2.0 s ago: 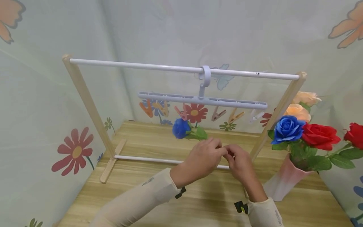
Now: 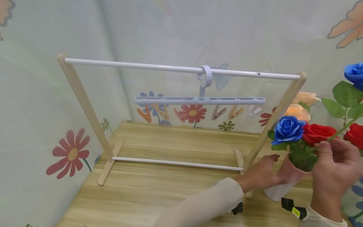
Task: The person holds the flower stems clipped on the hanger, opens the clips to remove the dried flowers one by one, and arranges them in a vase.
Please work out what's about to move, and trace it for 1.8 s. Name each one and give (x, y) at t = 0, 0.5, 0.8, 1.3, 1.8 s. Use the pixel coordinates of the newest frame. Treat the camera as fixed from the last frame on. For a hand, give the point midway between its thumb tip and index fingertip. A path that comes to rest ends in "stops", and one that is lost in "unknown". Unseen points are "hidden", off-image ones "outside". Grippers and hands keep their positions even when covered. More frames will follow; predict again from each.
blue rose with leafy stem: (352, 95) (344, 100) (339, 105) (312, 134) hidden
left hand: (280, 167) (289, 168) (288, 168) (285, 168) unknown
right hand: (320, 136) (314, 139) (308, 143) (321, 147) unknown

